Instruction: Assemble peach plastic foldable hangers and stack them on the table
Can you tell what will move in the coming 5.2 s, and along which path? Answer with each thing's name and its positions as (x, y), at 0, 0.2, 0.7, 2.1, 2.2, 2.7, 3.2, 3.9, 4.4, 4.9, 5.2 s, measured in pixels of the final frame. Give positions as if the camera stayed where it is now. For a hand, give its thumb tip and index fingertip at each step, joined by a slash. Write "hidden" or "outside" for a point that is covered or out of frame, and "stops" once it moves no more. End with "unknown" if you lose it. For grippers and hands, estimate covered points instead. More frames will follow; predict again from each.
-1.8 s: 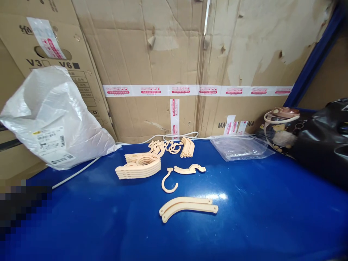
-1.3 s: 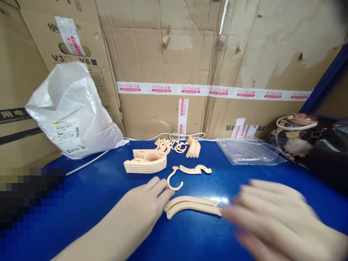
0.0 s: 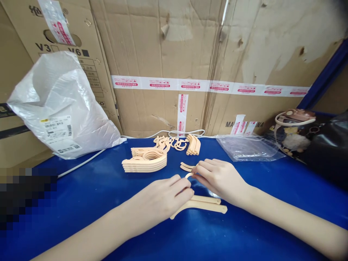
peach plastic hanger hook: (189, 175) (191, 166) (196, 163) (196, 161) (196, 161) (193, 163) (198, 163) (198, 163) (196, 168) (197, 169) (199, 167)
long peach hanger arm: (198, 205) (198, 205) (198, 205) (168, 191) (172, 180) (162, 184) (161, 180) (167, 181) (170, 181) stops
left hand: (184, 196)/(189, 196) (184, 188)/(188, 184) (183, 207)/(178, 210) (179, 165)/(179, 181) (181, 172)/(179, 191) (174, 189)/(172, 193) (179, 179)/(173, 188) (184, 187)/(184, 189) (185, 189)/(189, 186) stops
right hand: (194, 175)/(197, 176) (194, 174)/(199, 178) (192, 174)/(196, 177) (193, 169)/(193, 173) (193, 169)/(195, 174) (192, 170)/(193, 173) (193, 174)/(195, 171) (195, 172)/(191, 159) (195, 175)/(186, 161) stops

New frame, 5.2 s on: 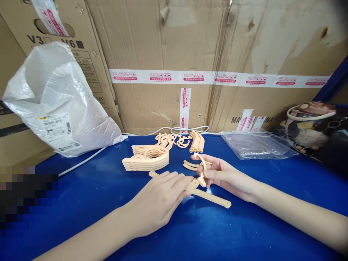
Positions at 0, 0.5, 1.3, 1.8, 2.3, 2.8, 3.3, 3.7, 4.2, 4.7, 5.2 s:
peach plastic hanger hook: (203, 165) (202, 166) (206, 160) (205, 160) (205, 161) (204, 163) (204, 162) (192, 158) (187, 158) (187, 160) (190, 164)
long peach hanger arm: (174, 183) (172, 183) (168, 185) (168, 184) (166, 186) (167, 187) (166, 193) (168, 193) (166, 201) (165, 207) (164, 210)
long peach hanger arm: (204, 194) (204, 194) (204, 194) (204, 194) (204, 194) (204, 194) (204, 194) (198, 193) (205, 185) (209, 189) (211, 188)
left hand: (188, 193)/(194, 188) (189, 193)/(193, 184) (186, 189)/(194, 174) (187, 190)/(198, 178) (185, 192)/(196, 181) (186, 192)/(194, 185) (195, 185)/(191, 193) (191, 176)/(187, 180) (191, 174)/(192, 183) (190, 176)/(195, 173) (192, 180)/(198, 178)
right hand: (201, 174)/(191, 158) (199, 176)/(190, 159) (200, 173)/(193, 150) (200, 171)/(194, 147) (199, 172)/(193, 149) (198, 174)/(192, 151) (197, 174)/(190, 160) (194, 200)/(193, 192) (206, 183)/(197, 191) (198, 192)/(203, 197) (200, 194)/(202, 196)

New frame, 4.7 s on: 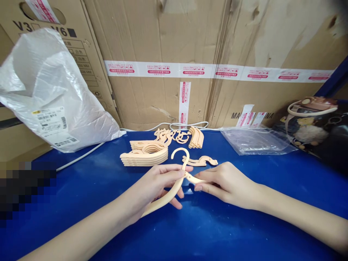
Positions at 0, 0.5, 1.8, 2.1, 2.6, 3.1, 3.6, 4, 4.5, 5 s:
peach plastic hanger hook: (186, 155) (188, 158) (194, 163) (193, 162) (191, 163) (191, 165) (207, 158) (216, 156) (205, 165) (205, 164)
long peach hanger arm: (163, 201) (162, 204) (159, 198) (160, 194) (160, 196) (179, 203) (200, 193) (212, 183) (222, 198) (220, 196)
long peach hanger arm: (208, 183) (209, 182) (210, 180) (209, 175) (199, 165) (199, 164) (211, 157) (219, 153) (208, 160) (210, 161)
short notched peach hanger extension: (199, 159) (199, 159) (199, 159) (199, 159) (199, 159) (199, 159) (199, 159) (201, 158) (170, 176) (180, 173)
short notched peach hanger extension: (198, 164) (198, 164) (198, 164) (198, 164) (198, 164) (198, 164) (198, 164) (199, 162) (172, 181) (177, 179)
left hand: (188, 171)/(194, 168) (190, 175)/(197, 173) (194, 189)/(182, 201) (194, 188)/(182, 198) (194, 192)/(186, 199) (200, 208)/(190, 208) (199, 196)/(203, 196) (216, 192)/(211, 164) (173, 218)/(176, 191) (173, 173)/(177, 177)
right hand: (196, 186)/(201, 191) (198, 189)/(200, 190) (197, 190)/(207, 188) (204, 172)/(206, 168) (201, 174)/(190, 167) (197, 175)/(199, 178) (215, 161)/(209, 155) (224, 155)/(220, 154) (210, 160)/(204, 159) (217, 208)/(211, 209)

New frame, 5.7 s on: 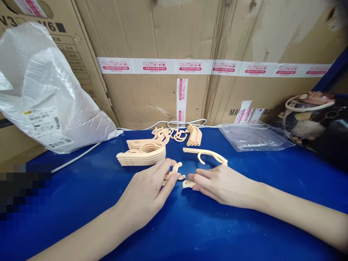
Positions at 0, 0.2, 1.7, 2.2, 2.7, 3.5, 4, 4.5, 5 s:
peach plastic hanger hook: (200, 156) (201, 158) (200, 159) (200, 160) (199, 159) (196, 165) (195, 158) (197, 155) (197, 155)
long peach hanger arm: (204, 183) (204, 181) (204, 174) (204, 178) (203, 180) (204, 184) (201, 198) (195, 196) (196, 201)
long peach hanger arm: (207, 152) (206, 152) (204, 153) (203, 155) (203, 154) (196, 159) (199, 154) (203, 153) (204, 153)
short notched peach hanger extension: (173, 171) (174, 171) (179, 177) (177, 184) (177, 186) (175, 185) (182, 187) (186, 190) (187, 194)
left hand: (177, 174)/(178, 173) (179, 175)/(180, 173) (186, 180)/(175, 181) (187, 184)/(175, 185) (186, 186)/(180, 187) (183, 197)/(181, 197) (184, 186)/(186, 181) (180, 188)/(196, 185) (173, 184)/(195, 189)
right hand: (194, 188)/(190, 184) (194, 186)/(190, 180) (196, 180)/(193, 181) (195, 185)/(191, 183) (195, 187)/(192, 186) (204, 163)/(198, 166) (205, 163)/(197, 163) (205, 160)/(200, 161) (202, 163)/(199, 161)

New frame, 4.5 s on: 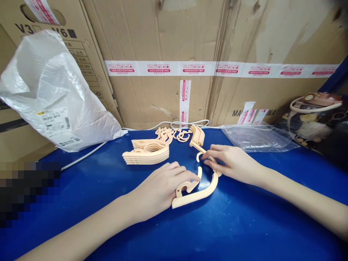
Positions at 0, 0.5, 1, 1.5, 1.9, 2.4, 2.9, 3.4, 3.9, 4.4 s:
peach plastic hanger hook: (200, 155) (200, 155) (197, 163) (201, 175) (204, 187) (205, 196) (201, 191) hidden hidden hidden
long peach hanger arm: (198, 195) (198, 199) (197, 197) (201, 205) (209, 212) (192, 219) (183, 206) (178, 165) (175, 165) (172, 166)
long peach hanger arm: (206, 153) (206, 153) (203, 159) (199, 179) (208, 186) (213, 203) (207, 200) (187, 179) (190, 181) (192, 182)
short notched peach hanger extension: (190, 188) (190, 192) (195, 191) hidden hidden hidden (192, 176) (191, 162) hidden hidden
short notched peach hanger extension: hidden hidden hidden (163, 181) (163, 181) (190, 156) (225, 158) (210, 156) (212, 156) (214, 154)
left hand: (184, 186)/(199, 184) (176, 182)/(197, 188) (192, 202)/(198, 196) (197, 206)/(199, 205) (198, 213)/(208, 208) (193, 192)/(197, 193) (195, 186)/(183, 180) (186, 162)/(183, 165) (195, 171)/(193, 167) (203, 184)/(198, 183)
right hand: (207, 161)/(202, 161) (205, 163)/(202, 161) (205, 163)/(207, 167) (200, 179)/(207, 179) (188, 176)/(184, 171) (204, 149)/(203, 152) (213, 143)/(208, 146) (208, 160)/(199, 154) (212, 155)/(203, 156) (210, 157)/(210, 164)

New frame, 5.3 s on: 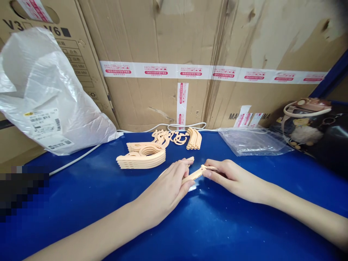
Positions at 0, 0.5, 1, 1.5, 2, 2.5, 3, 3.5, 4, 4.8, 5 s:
peach plastic hanger hook: hidden hidden hidden hidden hidden hidden (188, 188) (192, 188) (190, 186) (201, 187) (195, 189)
long peach hanger arm: (177, 166) (176, 167) (169, 170) (176, 171) (176, 169) (179, 174) (175, 177) (175, 179) (174, 177) (186, 199) (199, 207)
long peach hanger arm: (185, 180) (186, 182) (185, 183) (188, 185) (187, 183) (188, 188) (194, 209) (198, 216) (202, 218) (210, 195) (214, 191)
short notched peach hanger extension: hidden hidden hidden hidden hidden hidden hidden hidden hidden (187, 185) (186, 192)
short notched peach hanger extension: (211, 168) (209, 171) (208, 173) (212, 178) (216, 183) (220, 188) (215, 190) (209, 192) (212, 215) (203, 183) (201, 188)
left hand: (193, 180)/(191, 182) (193, 183)/(195, 185) (192, 183)/(193, 187) (193, 185)/(199, 181) (193, 186)/(201, 181) (196, 189)/(203, 186) (184, 183)/(195, 187) (182, 180)/(192, 179) (179, 178)/(188, 177) (179, 188)/(197, 181) (185, 203)/(199, 177)
right hand: (203, 173)/(210, 181) (204, 174)/(213, 182) (205, 175)/(212, 181) (206, 178)/(212, 179) (206, 180)/(212, 179) (208, 184)/(214, 183) (219, 203)/(215, 201) (217, 202)/(219, 199) (219, 218)/(206, 211) (216, 178)/(206, 181) (211, 181)/(200, 181)

